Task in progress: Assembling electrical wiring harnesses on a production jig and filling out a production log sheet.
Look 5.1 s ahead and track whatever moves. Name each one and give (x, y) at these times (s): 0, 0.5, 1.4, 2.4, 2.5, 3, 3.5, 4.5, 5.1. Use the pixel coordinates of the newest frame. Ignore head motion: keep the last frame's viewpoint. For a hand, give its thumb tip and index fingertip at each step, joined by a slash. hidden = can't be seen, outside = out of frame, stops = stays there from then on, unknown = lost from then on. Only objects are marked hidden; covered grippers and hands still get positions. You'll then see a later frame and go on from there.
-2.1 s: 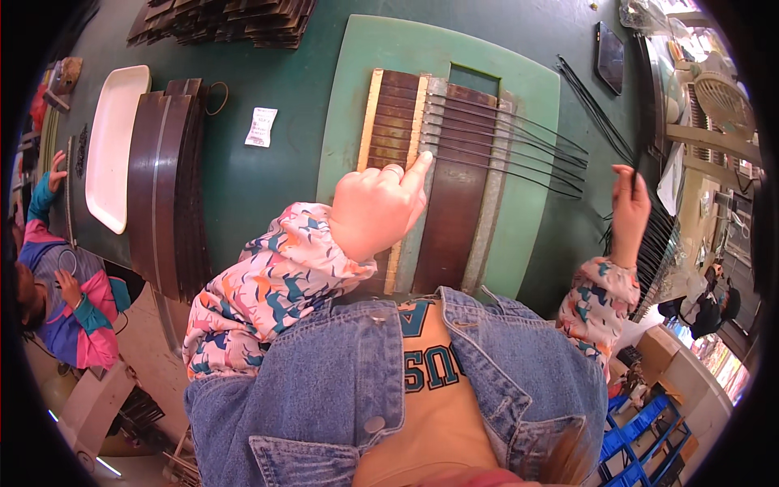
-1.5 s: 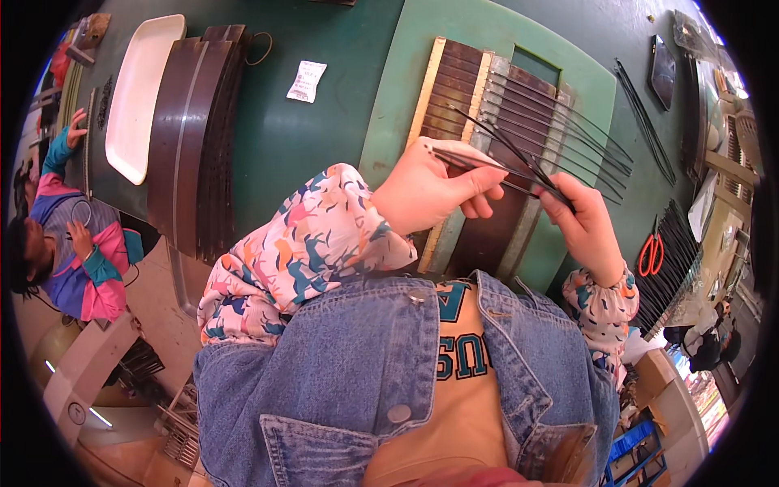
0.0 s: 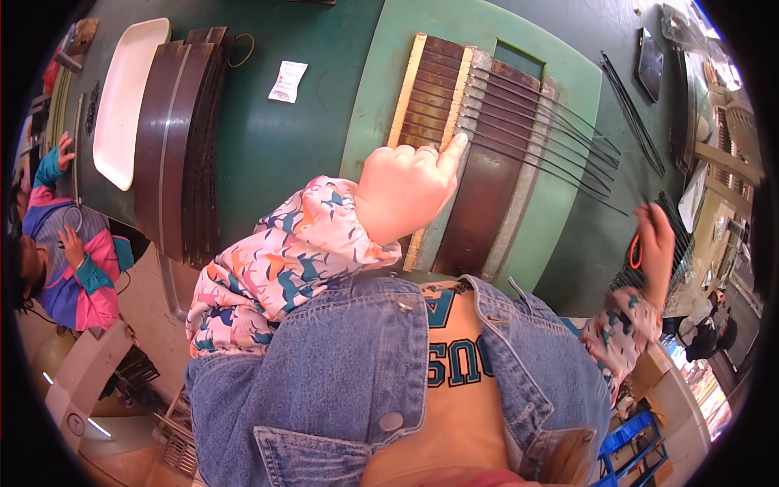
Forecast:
bundle of thin black wires: (641, 209) (529, 166) (658, 232) (521, 167) (521, 167) (616, 202) (529, 184) (640, 225) (515, 181)
left hand: (440, 170)/(456, 140) (439, 176)/(450, 157) (440, 177)/(456, 149) (435, 188)/(447, 167) (437, 189)/(451, 169) (442, 185)/(450, 153) (432, 195)/(445, 176) (435, 194)/(450, 164) (431, 201)/(443, 184)
right hand: (633, 211)/(631, 201) (521, 178)/(526, 178) (655, 230)/(645, 228) (519, 181)/(525, 179) (520, 181)/(525, 179) (615, 216)/(611, 216) (525, 199)/(528, 200) (622, 228)/(617, 227) (507, 194)/(510, 191)

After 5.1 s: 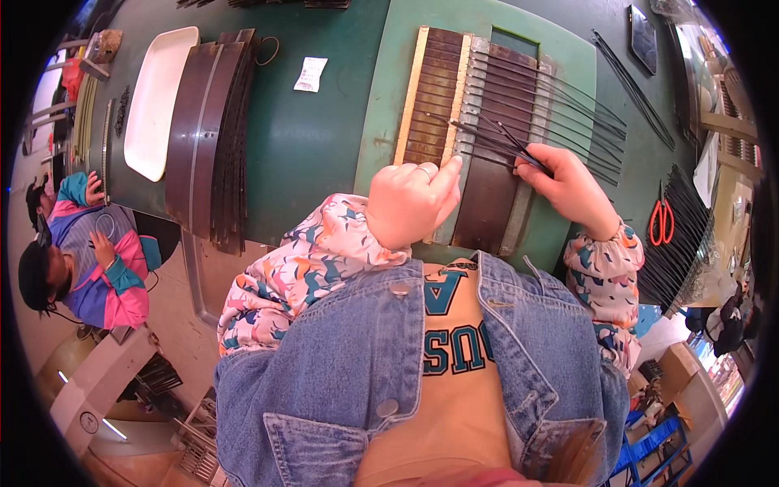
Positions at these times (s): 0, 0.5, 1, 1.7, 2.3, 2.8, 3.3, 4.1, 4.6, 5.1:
bundle of thin black wires: (527, 158) (533, 157) (578, 177) (517, 169) (596, 200) (559, 187) (561, 188) (554, 189) (550, 189) (592, 203)
left hand: (448, 180)/(458, 162) (449, 182)/(461, 156) (449, 187)/(457, 167) (449, 189)/(462, 163) (449, 190)/(460, 163) (445, 197)/(454, 179) (445, 197)/(453, 180) (444, 197)/(453, 179) (446, 196)/(459, 170) (443, 196)/(457, 170)
right hand: (520, 171)/(524, 170) (540, 175)/(545, 172) (573, 188)/(574, 190) (516, 182)/(528, 179) (602, 209)/(593, 205) (557, 203)/(555, 197) (557, 205)/(555, 201) unknown

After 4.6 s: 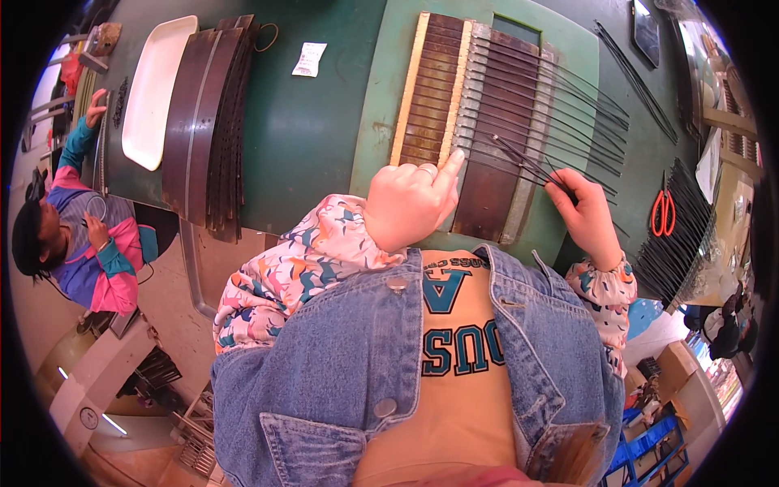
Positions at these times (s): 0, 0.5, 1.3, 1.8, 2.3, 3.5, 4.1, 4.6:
bundle of thin black wires: (551, 179) (594, 194) (516, 179) (662, 235) (518, 194) (639, 249) (499, 186) (497, 184)
left hand: (446, 184)/(459, 157) (443, 183)/(456, 157) (444, 193)/(453, 177) (445, 195)/(456, 168) (440, 200)/(448, 185) (441, 202)/(454, 177) (437, 209)/(444, 197) (440, 210)/(451, 192)
right hand: (552, 192)/(554, 188) (609, 203)/(599, 199) (516, 191)/(515, 185) (652, 235)/(647, 231) (514, 205)/(518, 208) (634, 243)/(633, 254) (495, 199)/(499, 196) (491, 198)/(499, 198)

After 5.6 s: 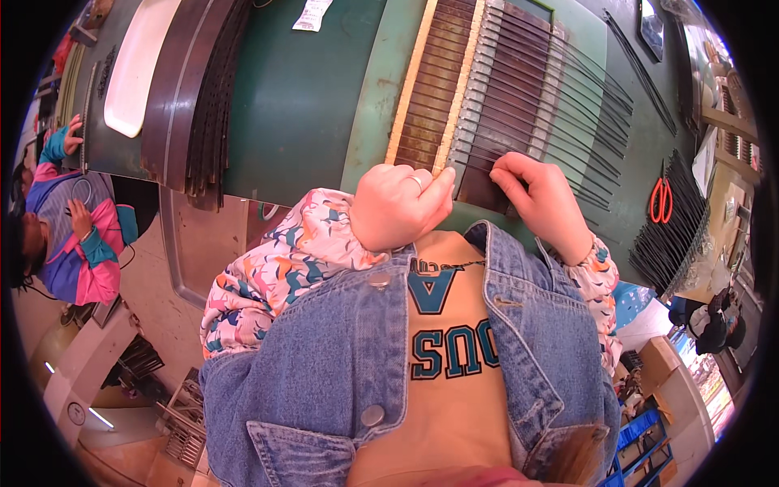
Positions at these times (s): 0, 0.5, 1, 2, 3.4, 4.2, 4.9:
left hand: (438, 190)/(450, 175) (440, 188)/(456, 166) (474, 238)/(471, 223) (440, 194)/(456, 173) (428, 201)/(441, 191) (430, 198)/(450, 179) (435, 186)/(451, 163)
right hand: (495, 178)/(497, 176) (614, 231)/(618, 234) (465, 244)/(464, 180) (599, 219)/(606, 229) (517, 208)/(517, 204) (582, 223)/(588, 226) (520, 195)/(522, 187)

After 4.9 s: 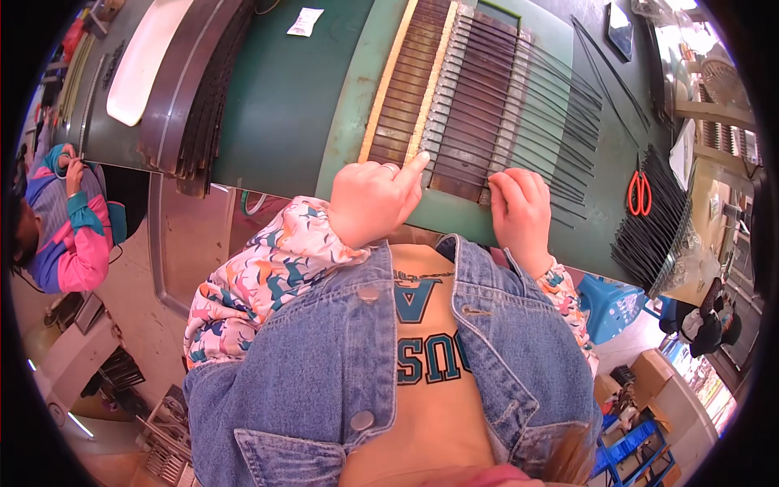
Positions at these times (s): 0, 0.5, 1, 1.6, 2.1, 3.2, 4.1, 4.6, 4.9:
roll of green tape: (253, 202) (253, 202) (255, 220) (330, 227) (441, 238) (442, 231) (447, 228) (449, 218) (453, 219)
left hand: (409, 181)/(423, 157) (214, 210)/(196, 203) (232, 199)/(253, 186) (364, 185)/(374, 182) (434, 292)/(470, 233) (440, 284)/(474, 238) (446, 277)/(473, 257) (452, 271)/(474, 254) (453, 269)/(473, 253)
right hand: (493, 188)/(494, 179) (474, 195)/(501, 152) (450, 81)/(479, 40) (390, 157)/(383, 147) (487, 18)/(491, 17) (495, 57)/(478, 40) (490, 87)/(470, 66) (488, 107)/(468, 83) (484, 118)/(469, 93)

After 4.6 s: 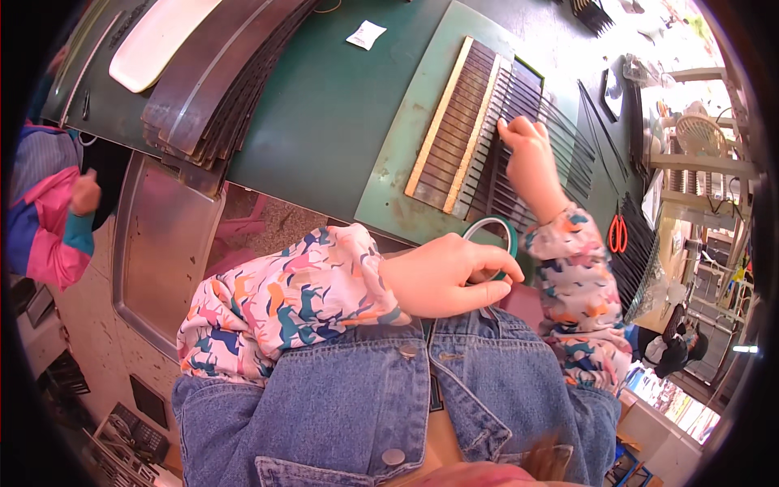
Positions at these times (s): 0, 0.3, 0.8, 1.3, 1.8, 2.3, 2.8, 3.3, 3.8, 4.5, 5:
roll of green tape: (489, 248) (493, 249) (487, 247) (487, 241) (472, 284) (475, 280) (435, 265) (429, 266) (443, 277) (554, 278) (535, 262)
red-handled scissors: (617, 230) (617, 230) (617, 230) (617, 230) (617, 230) (617, 230) (613, 225) (534, 236) (568, 242) hidden hidden
left hand: (499, 295)/(510, 281) (499, 293)/(509, 280) (495, 290)/(507, 278) (488, 289)/(499, 279) (473, 333)/(483, 327) (473, 319)/(484, 318) (438, 232)/(440, 216) (431, 207)/(455, 235) (462, 240)/(467, 237) (533, 345)/(579, 300) (517, 329)/(550, 279)
right hand: (510, 154)/(497, 130) (508, 162)/(498, 139) (498, 181)/(491, 155) (491, 198)/(486, 167) (483, 208)/(479, 184) (477, 228)/(476, 208) (612, 227)/(617, 212) (535, 245)/(532, 224) (560, 255)/(561, 239) (552, 99)/(552, 99) (529, 88)/(540, 80)

